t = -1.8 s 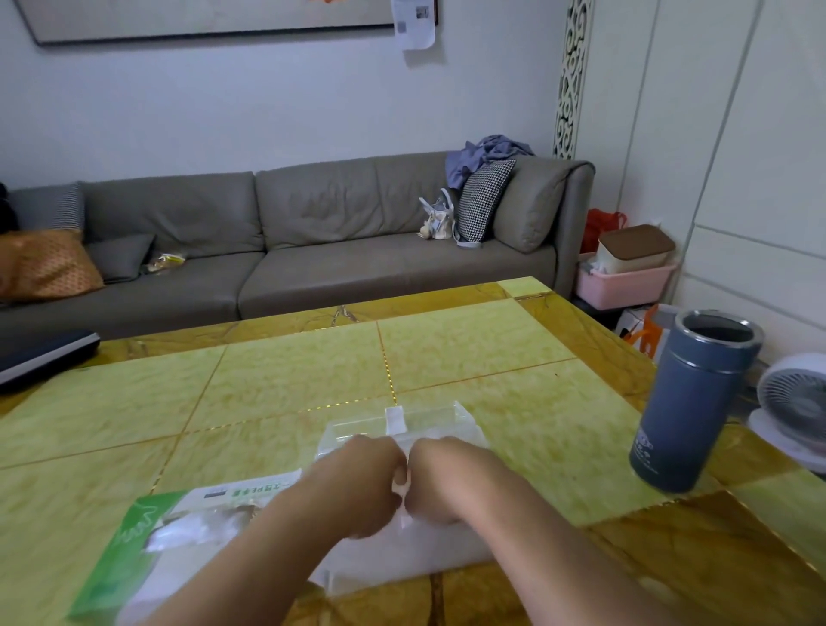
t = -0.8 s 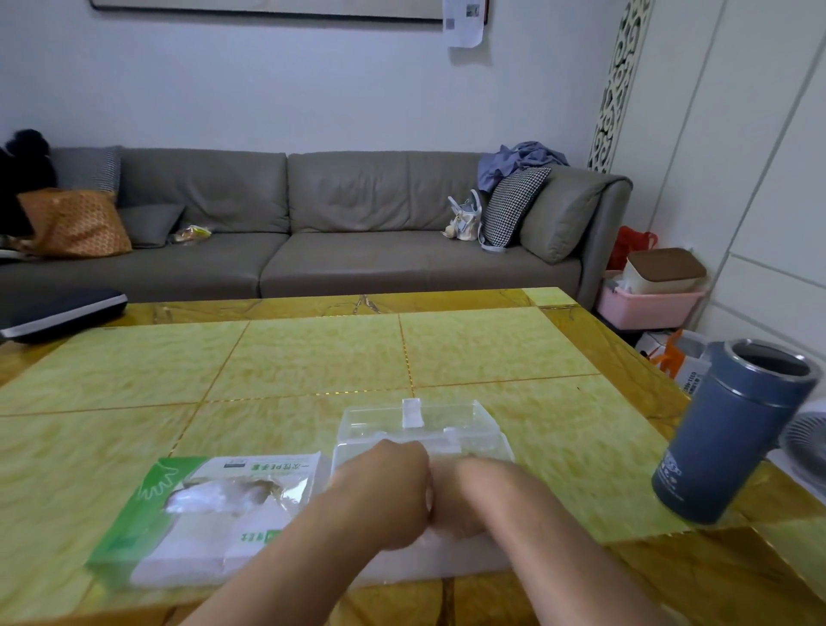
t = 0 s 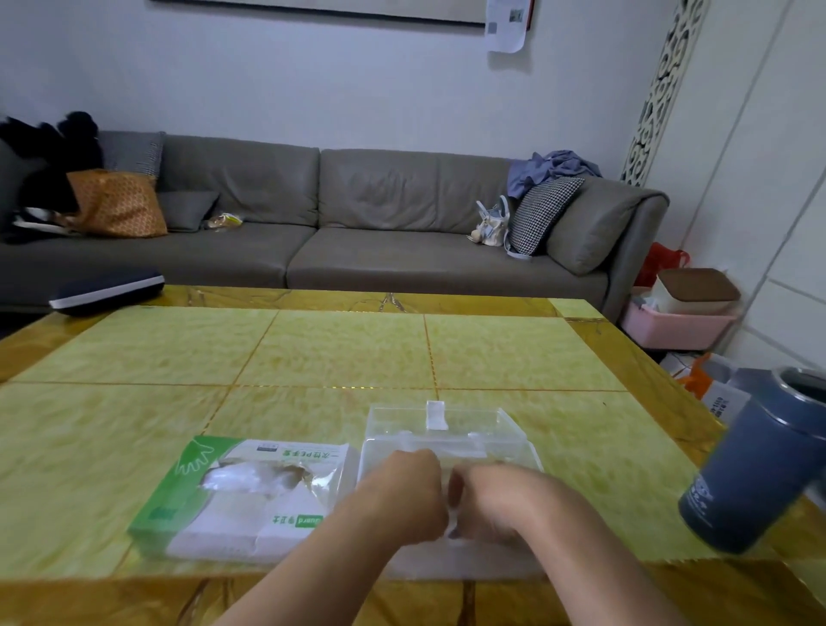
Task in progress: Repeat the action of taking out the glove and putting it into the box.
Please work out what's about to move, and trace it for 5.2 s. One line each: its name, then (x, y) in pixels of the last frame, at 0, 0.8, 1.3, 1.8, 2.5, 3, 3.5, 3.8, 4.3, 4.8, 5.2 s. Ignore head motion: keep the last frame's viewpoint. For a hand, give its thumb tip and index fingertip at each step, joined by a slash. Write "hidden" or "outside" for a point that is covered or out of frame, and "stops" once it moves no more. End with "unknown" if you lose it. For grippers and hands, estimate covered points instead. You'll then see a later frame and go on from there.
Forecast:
clear plastic glove: hidden hidden hidden (249, 482) (231, 432) (250, 418) (298, 419) (329, 474) (330, 428) (315, 456) (330, 465)
left hand: (427, 514)/(427, 510) (422, 520)/(428, 499) (305, 431)/(322, 423) (236, 461)/(242, 466) (258, 453)/(257, 402) (235, 431)/(245, 452) (302, 449)/(307, 476) (295, 441)/(307, 447) (245, 427)/(259, 406) (221, 405)/(232, 411) (222, 413)/(237, 417)
right hand: (447, 537)/(453, 496) (453, 532)/(449, 515) (458, 453)/(445, 458) outside/(254, 600) (265, 558)/(235, 519) (278, 557)/(233, 526) (315, 386)/(342, 358) (364, 451)/(340, 366) (388, 422)/(379, 432) (368, 433)/(374, 448) (413, 404)/(411, 425)

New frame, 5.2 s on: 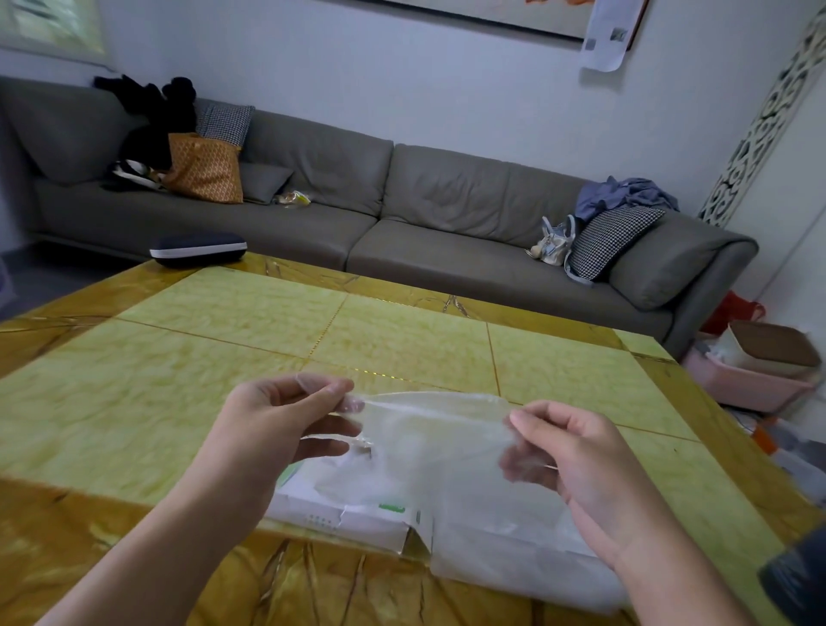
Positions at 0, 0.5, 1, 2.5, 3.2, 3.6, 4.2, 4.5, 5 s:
clear plastic glove: (432, 458) (464, 475) (487, 474) (552, 536) (517, 521) (518, 522) (533, 528) hidden hidden
left hand: (342, 388)/(351, 394) (363, 399)/(384, 462) (402, 429)/(400, 411) (497, 524)/(509, 533) (508, 535)/(506, 509) (509, 531)/(504, 501) (504, 519)/(506, 524) (508, 485)/(518, 488) (336, 436)/(341, 422)
right hand: (515, 414)/(508, 434) (515, 427)/(512, 411) (536, 428)/(527, 416) (589, 465)/(576, 456) (532, 545)/(517, 523) (543, 540)/(527, 512) (541, 533)/(522, 531) (545, 495)/(554, 514) (411, 498)/(378, 459)

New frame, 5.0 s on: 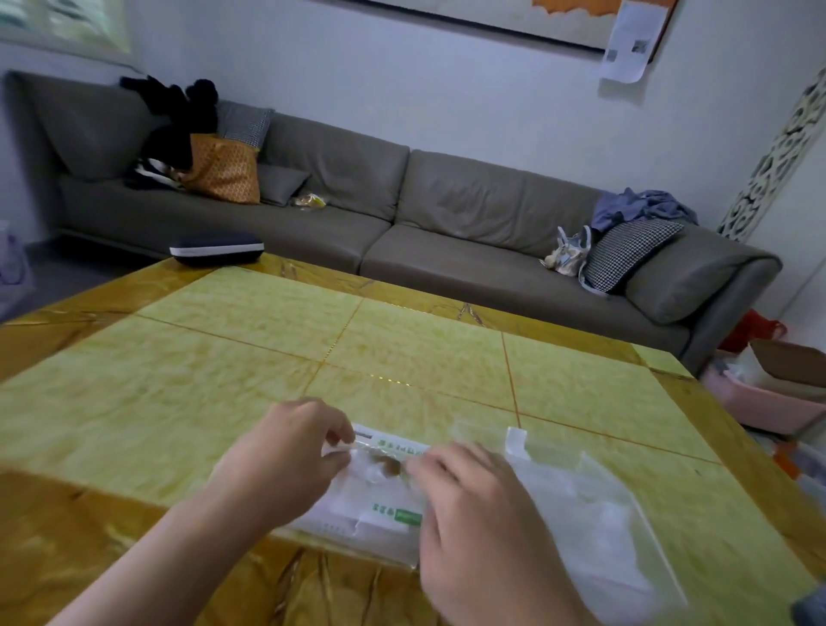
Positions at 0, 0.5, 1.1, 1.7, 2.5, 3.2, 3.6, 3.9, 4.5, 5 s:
clear plastic glove: (361, 465) (359, 451) (371, 406) (414, 435) (462, 466) (539, 500) (572, 516) (566, 525) (576, 526) (561, 561)
left hand: (355, 445)/(359, 430) (358, 414)/(360, 424) (342, 373)/(365, 373) (416, 421)/(419, 436) (401, 421)/(426, 428) (460, 438)/(479, 394) (534, 515)/(551, 520) (541, 551)/(548, 516) (537, 525)/(536, 530) (526, 549)/(519, 551)
right hand: (432, 513)/(399, 471) (381, 540)/(339, 502) (395, 544)/(352, 502) (357, 514)/(388, 430) (517, 410)/(501, 438) (601, 485)/(595, 458) (592, 486)/(601, 452) (611, 482)/(618, 470) (637, 512)/(625, 484) (593, 514)/(577, 523)

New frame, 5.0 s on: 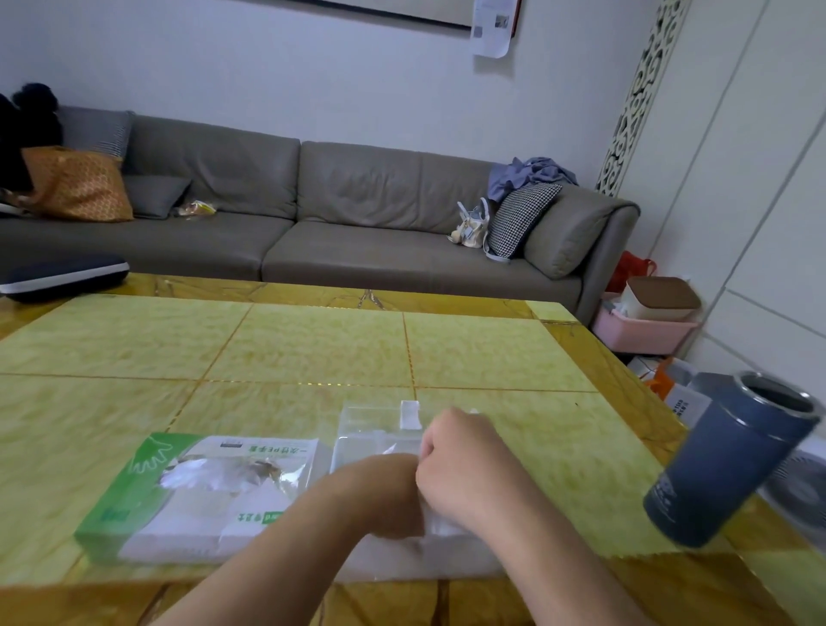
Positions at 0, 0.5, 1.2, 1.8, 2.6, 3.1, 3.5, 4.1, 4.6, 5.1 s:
clear plastic glove: (434, 519) (425, 503) hidden hidden hidden hidden hidden hidden hidden hidden
clear plastic glove: hidden hidden (155, 475) (198, 480) (181, 486) (200, 405) (242, 397) (281, 414) (382, 399) (433, 456)
left hand: (411, 515)/(406, 520) (401, 516)/(406, 482) (303, 428)/(319, 422) (207, 438)/(217, 443) (179, 500)/(229, 448) (180, 397)/(204, 422) (236, 408)/(280, 420) (251, 428)/(260, 407) (203, 408)/(226, 395) (400, 452)/(425, 452)
right hand: (450, 467)/(436, 480) (421, 526)/(435, 522) (431, 442)/(421, 448) (242, 586)/(211, 567) (239, 621)/(204, 563) (233, 558)/(193, 494) (306, 419)/(298, 437) (343, 395)/(335, 424) (460, 382)/(454, 389) (461, 427)/(465, 444)

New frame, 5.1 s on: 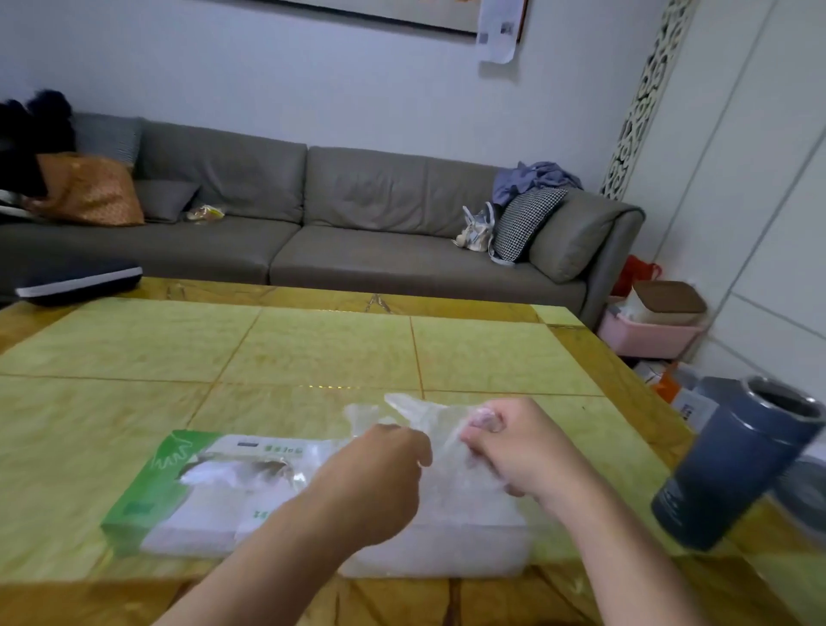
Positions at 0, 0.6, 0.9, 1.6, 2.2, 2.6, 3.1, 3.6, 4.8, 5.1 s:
clear plastic glove: (445, 458) (466, 494) (448, 510) (431, 508) (451, 514) hidden hidden hidden hidden hidden
left hand: (412, 454)/(436, 454) (426, 523)/(442, 486) (421, 520)/(426, 508) (392, 516)/(420, 489) (420, 494)/(430, 494) (413, 501)/(442, 487) (202, 450)/(220, 452) (228, 453)/(234, 464) (251, 456)/(250, 466) (255, 438)/(259, 445)
right hand: (471, 430)/(475, 447) (499, 454)/(514, 454) (478, 438)/(467, 438) (444, 529)/(433, 514) (444, 527)/(438, 509) (457, 506)/(453, 536) (319, 512)/(282, 468) (261, 578)/(224, 523) (262, 577)/(224, 509) (264, 574)/(231, 504)

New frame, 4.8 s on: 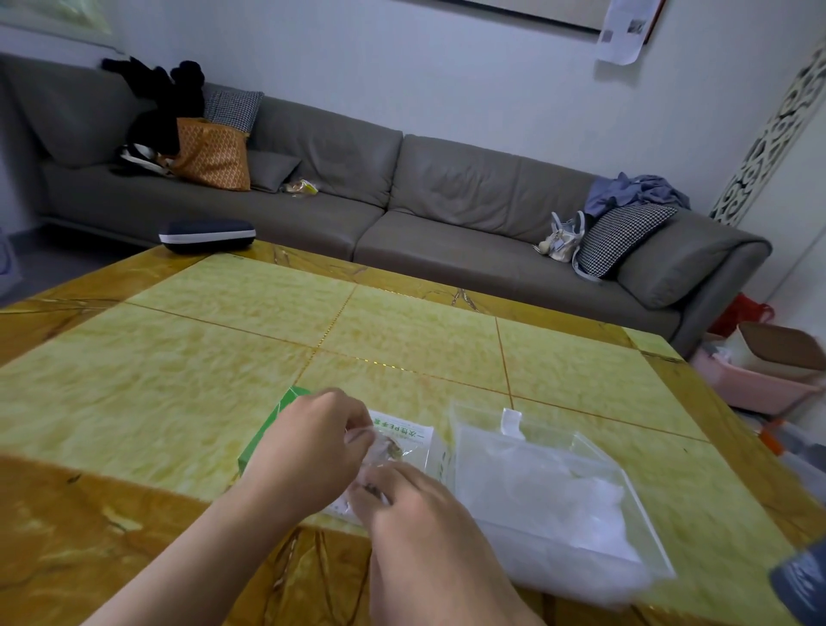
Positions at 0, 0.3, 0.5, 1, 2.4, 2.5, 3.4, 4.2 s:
clear plastic glove: (370, 452) (381, 442) (377, 420) (326, 341) (506, 437) (528, 438) (584, 510) (561, 532)
clear plastic glove: hidden hidden hidden (353, 436) (313, 398) stops
left hand: (371, 426)/(369, 436) (383, 410)/(389, 418) (379, 372)/(381, 386) (269, 291)/(289, 312) (405, 400)/(428, 398) (422, 398)/(444, 392) (532, 517)/(542, 504) (522, 525)/(530, 515)
right hand: (379, 543)/(345, 470) (380, 541)/(351, 467) (381, 539)/(352, 464) (379, 543)/(348, 470) (546, 420)/(545, 431) (572, 430)/(568, 427) (631, 497)/(614, 493) (566, 510)/(557, 509)

